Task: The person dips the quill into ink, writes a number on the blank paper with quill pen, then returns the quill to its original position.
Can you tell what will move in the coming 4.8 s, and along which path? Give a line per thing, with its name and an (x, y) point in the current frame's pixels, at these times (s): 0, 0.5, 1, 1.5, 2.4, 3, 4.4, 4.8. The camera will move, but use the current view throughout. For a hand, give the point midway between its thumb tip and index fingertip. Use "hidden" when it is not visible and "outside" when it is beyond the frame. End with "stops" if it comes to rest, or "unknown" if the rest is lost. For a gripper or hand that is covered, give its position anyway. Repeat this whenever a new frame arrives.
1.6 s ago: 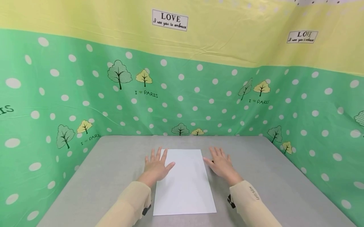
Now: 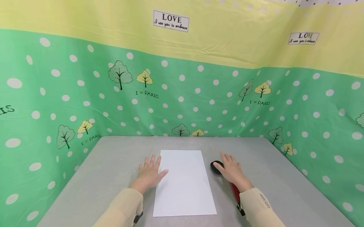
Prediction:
red feather quill pen: (235, 188) (235, 188) (235, 188) (235, 188) (235, 188) (235, 186) (232, 179) (230, 178)
right hand: (217, 158) (218, 160) (220, 162) (223, 166) (226, 173) (227, 176) (229, 171) (228, 170)

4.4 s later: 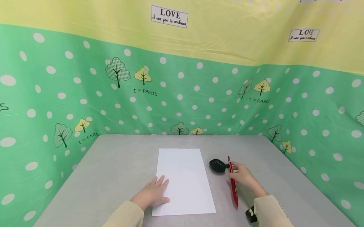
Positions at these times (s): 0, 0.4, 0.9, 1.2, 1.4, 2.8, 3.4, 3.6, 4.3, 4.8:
red feather quill pen: (233, 183) (232, 181) (231, 180) (230, 177) (229, 175) (238, 160) (240, 149) (239, 151) (239, 152) (242, 157)
right hand: (229, 170) (227, 168) (226, 169) (226, 166) (226, 163) stops

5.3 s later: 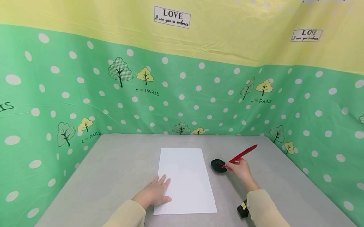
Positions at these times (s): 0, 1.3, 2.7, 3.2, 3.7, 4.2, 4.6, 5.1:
red feather quill pen: (239, 156) (241, 152) (226, 139) (221, 138) (216, 137) (212, 137) (208, 139) (205, 143)
right hand: (228, 163) (229, 158) (215, 145) (209, 144) (205, 143) (200, 144) (196, 147) (194, 149)

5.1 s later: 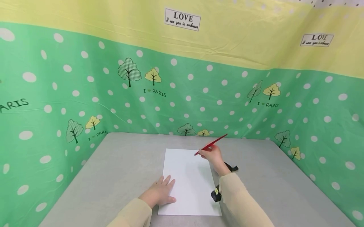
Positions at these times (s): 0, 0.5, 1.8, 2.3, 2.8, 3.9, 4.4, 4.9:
red feather quill pen: (211, 144) (209, 146) (204, 152) (203, 153) stops
right hand: (200, 151) (199, 152) (194, 159) (193, 159) (193, 160) stops

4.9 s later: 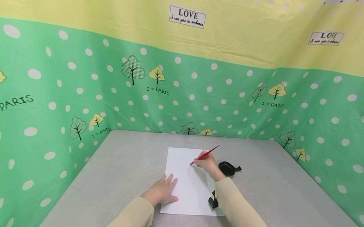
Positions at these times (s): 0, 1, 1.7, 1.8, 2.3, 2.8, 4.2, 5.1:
red feather quill pen: (205, 155) (204, 156) (204, 157) (204, 158) (203, 159) (203, 159) (204, 162) (205, 165)
right hand: (194, 162) (193, 163) (193, 165) (193, 165) (192, 167) (192, 167) (192, 171) (193, 173)

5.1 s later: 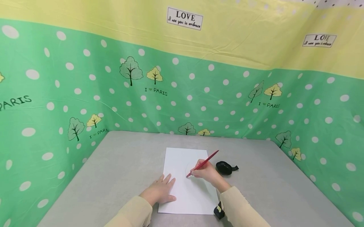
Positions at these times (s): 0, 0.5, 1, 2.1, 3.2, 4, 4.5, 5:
red feather quill pen: (202, 164) (203, 165) (204, 166) (205, 168) (206, 169) (207, 170) stops
right hand: (191, 172) (192, 174) (193, 175) (194, 177) (195, 180) (196, 181) stops

